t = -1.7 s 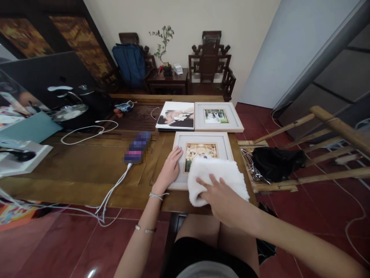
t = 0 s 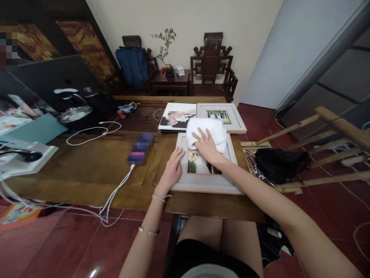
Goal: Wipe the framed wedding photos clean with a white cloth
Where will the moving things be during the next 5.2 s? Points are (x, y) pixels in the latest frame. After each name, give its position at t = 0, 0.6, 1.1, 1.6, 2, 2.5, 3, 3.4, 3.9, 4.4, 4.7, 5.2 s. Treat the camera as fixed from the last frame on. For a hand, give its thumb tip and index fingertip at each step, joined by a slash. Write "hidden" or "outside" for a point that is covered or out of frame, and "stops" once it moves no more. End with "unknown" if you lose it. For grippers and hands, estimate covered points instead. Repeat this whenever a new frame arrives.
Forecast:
white folded cloth: (206, 134) (248, 165) (238, 142) (229, 178) (222, 179) (234, 143) (231, 173) (221, 147) (224, 170) (214, 135) (212, 157) (205, 150)
right hand: (197, 145)/(195, 146) (239, 177)/(230, 177) (233, 154)/(224, 152) (218, 196)/(208, 192) (208, 196)/(205, 196) (233, 158)/(221, 153) (223, 191)/(214, 187) (217, 160)/(207, 158) (220, 189)/(207, 185) (211, 151)/(201, 149) (207, 173)/(198, 170) (196, 165)/(191, 164)

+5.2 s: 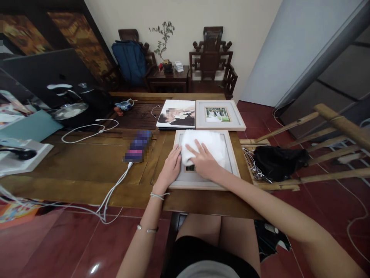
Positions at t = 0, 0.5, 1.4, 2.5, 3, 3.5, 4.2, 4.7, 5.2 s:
white folded cloth: (203, 148) (192, 135) (201, 163) (215, 175) (209, 175) (250, 166) (204, 132) (237, 157) (223, 131)
left hand: (181, 156)/(184, 148) (180, 154)/(176, 140) (178, 156)/(181, 144) (180, 158)/(186, 150) stops
right hand: (195, 162)/(190, 162) (187, 150)/(180, 148) (192, 179)/(186, 180) (203, 196)/(198, 193) (193, 194)/(191, 190) (244, 183)/(235, 185) (200, 143)/(195, 145) (233, 173)/(222, 172) (228, 151)/(211, 147)

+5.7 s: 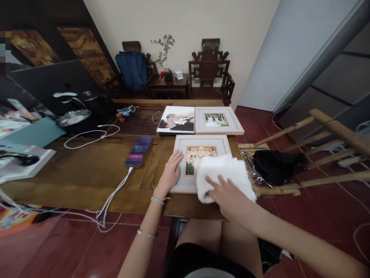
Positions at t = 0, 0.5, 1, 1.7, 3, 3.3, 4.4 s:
white folded cloth: (224, 178) (216, 137) (221, 187) (217, 142) (205, 187) (203, 151) (215, 140)
right hand: (221, 199)/(206, 193) (212, 152)/(204, 147) (213, 212)/(202, 204) (209, 159)/(204, 154) (197, 206)/(185, 203) (195, 165)/(188, 161) (201, 148)/(196, 142)

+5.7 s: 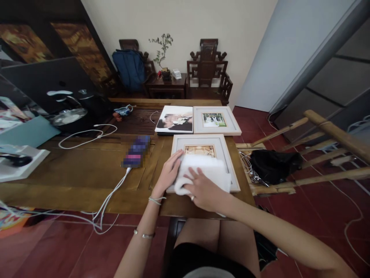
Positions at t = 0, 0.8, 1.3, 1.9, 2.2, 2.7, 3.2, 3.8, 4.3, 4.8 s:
white folded cloth: (202, 175) (219, 146) (228, 138) (221, 184) (215, 147) (219, 172) (217, 139) (218, 186) (216, 141) (211, 177)
right hand: (191, 194)/(185, 188) (212, 160)/(204, 157) (237, 155)/(214, 152) (220, 204)/(201, 196) (216, 161)/(202, 157) (217, 187)/(203, 183) (215, 152)/(204, 146) (221, 204)/(201, 197) (216, 155)/(203, 151) (215, 193)/(196, 190)

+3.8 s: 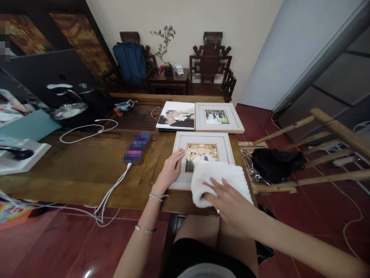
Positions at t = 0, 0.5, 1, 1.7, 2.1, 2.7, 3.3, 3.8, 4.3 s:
white folded cloth: (220, 184) (218, 138) (212, 175) (218, 174) (204, 155) (217, 171) (208, 169) (245, 154) (200, 133)
left hand: (181, 159)/(188, 153) (182, 159)/(188, 153) (181, 159)/(188, 153) (182, 159)/(188, 153) (180, 157)/(183, 147) (183, 159)/(185, 149) (183, 159)/(185, 149) (183, 161)/(188, 151) (182, 160)/(188, 152)
right hand: (222, 202)/(202, 195) (218, 153)/(204, 149) (216, 191)/(197, 188) (218, 190)/(198, 187) (197, 167)/(186, 165) (207, 187)/(199, 187) (197, 185)/(193, 185) (235, 164)/(225, 165) (190, 143)/(187, 143)

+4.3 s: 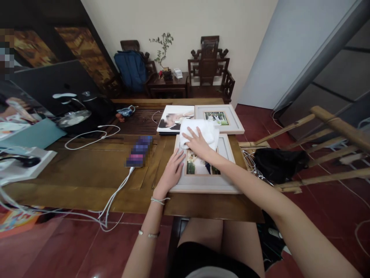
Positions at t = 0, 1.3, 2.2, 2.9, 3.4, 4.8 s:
white folded cloth: (199, 135) (219, 140) (216, 137) (217, 153) (220, 165) (214, 159)
right hand: (190, 145)/(187, 146) (216, 152)/(207, 150) (213, 152)/(203, 147) (217, 167)/(201, 163) (222, 181)/(204, 178) (216, 177)/(197, 171)

